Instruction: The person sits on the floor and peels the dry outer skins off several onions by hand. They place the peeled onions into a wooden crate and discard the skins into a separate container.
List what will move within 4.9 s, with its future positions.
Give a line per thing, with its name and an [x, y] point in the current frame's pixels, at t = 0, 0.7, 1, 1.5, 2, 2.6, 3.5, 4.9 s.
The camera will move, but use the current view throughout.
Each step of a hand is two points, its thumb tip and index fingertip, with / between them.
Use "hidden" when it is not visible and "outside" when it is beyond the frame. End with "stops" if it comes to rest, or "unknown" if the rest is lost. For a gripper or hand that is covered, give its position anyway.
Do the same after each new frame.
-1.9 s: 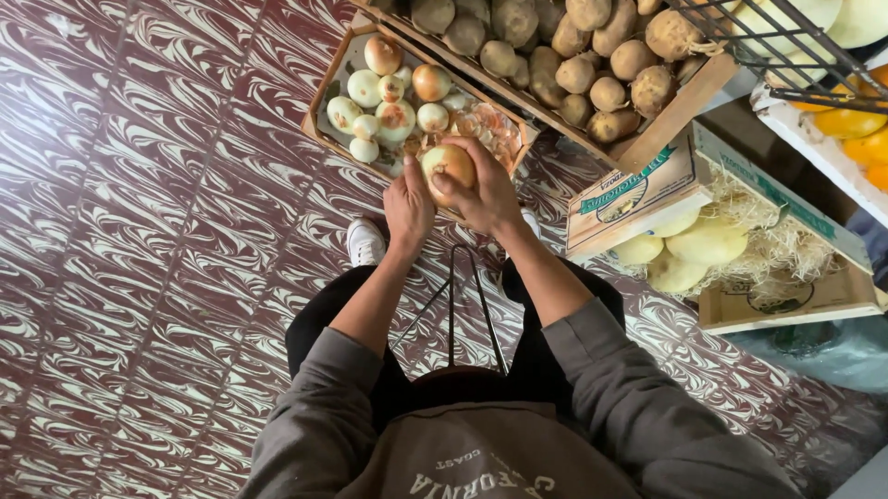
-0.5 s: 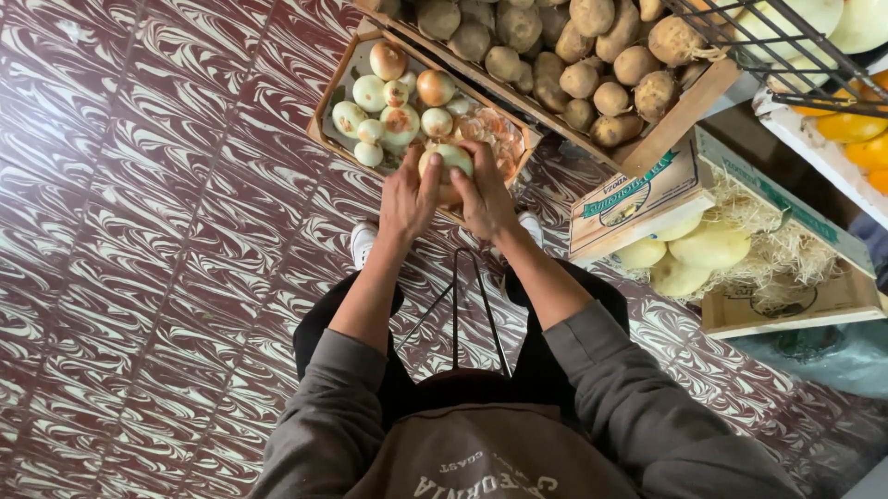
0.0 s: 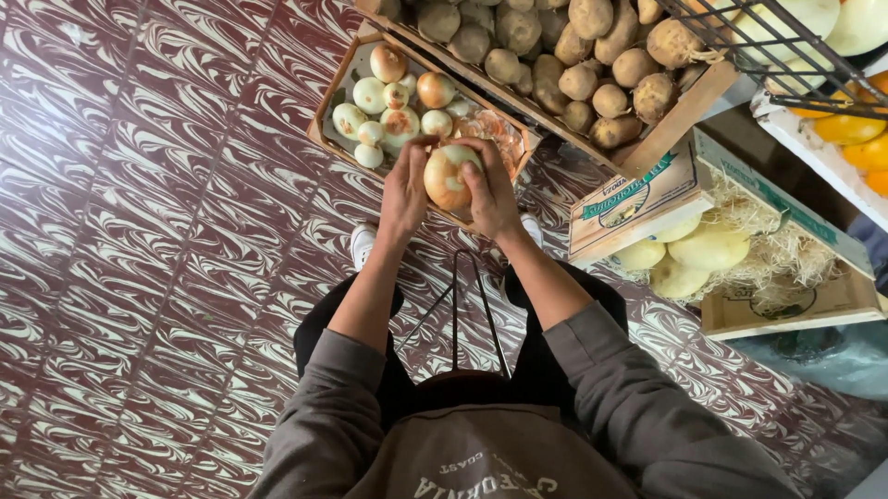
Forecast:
large golden onion: [452, 176] [450, 168] [435, 181] [460, 164] [457, 192] [437, 182] [421, 176] hidden
left hand: [421, 142]/[438, 132] [430, 147]/[433, 158] [348, 134]/[370, 152] [443, 139]/[450, 128] [453, 162]/[468, 166] [416, 129]/[422, 132] [399, 146]/[413, 144] [427, 205]/[468, 206]
right hand: [469, 165]/[454, 142] [458, 164]/[451, 160] [447, 166]/[444, 157] [456, 149]/[469, 155] [467, 141]/[473, 169] [440, 156]/[439, 151] [418, 163]/[425, 149] [362, 82]/[343, 62]

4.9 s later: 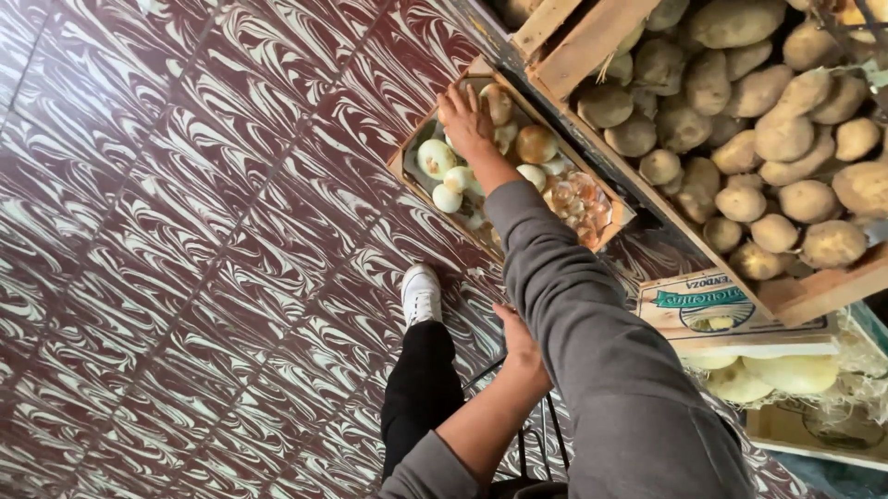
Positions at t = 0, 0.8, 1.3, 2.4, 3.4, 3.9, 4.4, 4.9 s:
medium onion: hidden hidden hidden [572, 292] [586, 313] [567, 296] [587, 301] [561, 275]
left hand: [520, 291]/[559, 295] [587, 316]/[571, 286] [652, 288]/[638, 267] [552, 265]/[560, 276] [605, 302]/[588, 289] [535, 269]/[551, 290] [595, 288]/[580, 274] [546, 256]/[560, 254]

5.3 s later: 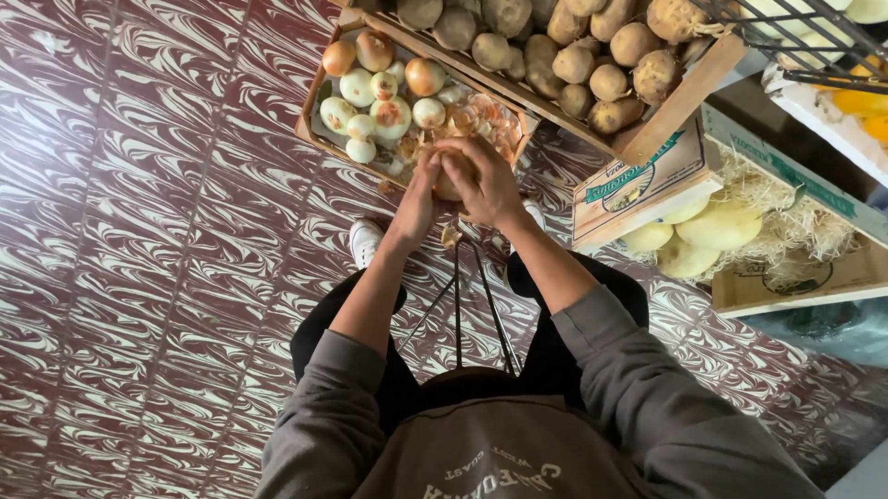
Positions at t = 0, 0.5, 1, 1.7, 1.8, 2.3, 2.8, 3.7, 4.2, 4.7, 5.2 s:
medium onion: [448, 176] [444, 171] [441, 166] [436, 169] [438, 169] [421, 164] [416, 152] [425, 155] [427, 161] [418, 158] [427, 169]
left hand: [442, 158]/[452, 143] [423, 155]/[442, 135] [425, 171]/[426, 129] [422, 150]/[426, 137] [422, 152]/[428, 137] [399, 151]/[412, 131] [391, 148]/[407, 120] [413, 148]/[416, 127] [411, 149]/[418, 133] [385, 135]/[409, 127] [429, 147]/[431, 136]
right hand: [446, 161]/[437, 144] [465, 143]/[450, 138] [464, 142]/[461, 136] [447, 151]/[443, 143] [459, 141]/[458, 138] [463, 137]/[450, 127] [455, 150]/[454, 140] [444, 156]/[446, 140] [465, 139]/[471, 138] [449, 146]/[448, 135] [440, 173]/[444, 165]

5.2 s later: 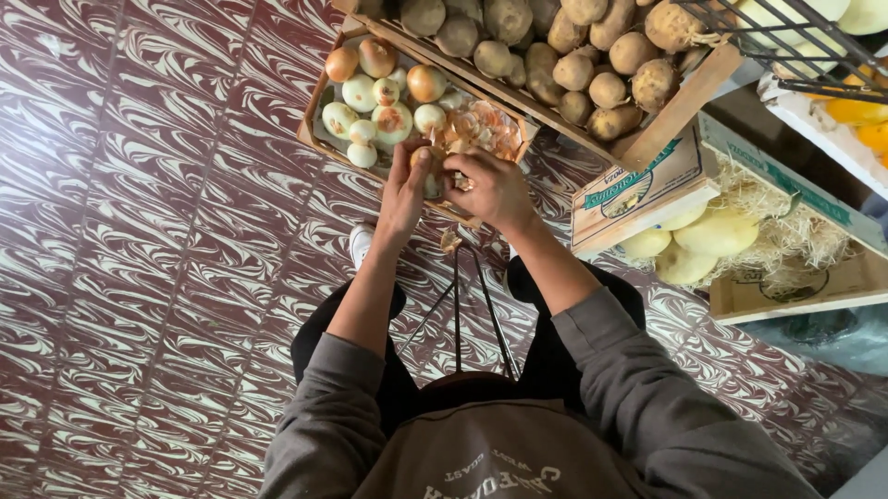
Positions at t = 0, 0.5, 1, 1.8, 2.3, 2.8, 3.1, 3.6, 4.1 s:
left hand: [431, 151]/[433, 140] [426, 155]/[432, 151] [396, 162]/[421, 145] [407, 156]/[410, 139] [403, 156]/[410, 139] [397, 154]/[410, 137] [396, 147]/[413, 141] [411, 159]/[423, 138] [429, 159]/[429, 146]
right hand: [441, 177]/[445, 168] [466, 155]/[473, 152] [485, 156]/[492, 157] [431, 176]/[444, 146] [448, 163]/[449, 154] [470, 144]/[478, 144] [473, 150]/[483, 150] [453, 157]/[452, 142] [446, 171]/[450, 158]

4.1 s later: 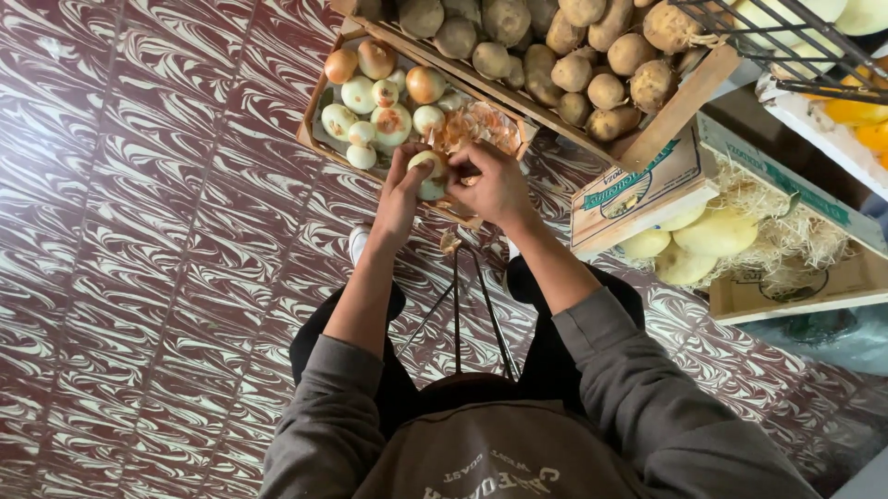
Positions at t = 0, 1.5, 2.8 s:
left hand: [426, 161]/[427, 148] [404, 156]/[415, 140] [399, 142]/[418, 145]
right hand: [444, 173]/[447, 160] [436, 171]/[435, 142] [449, 165]/[444, 140]

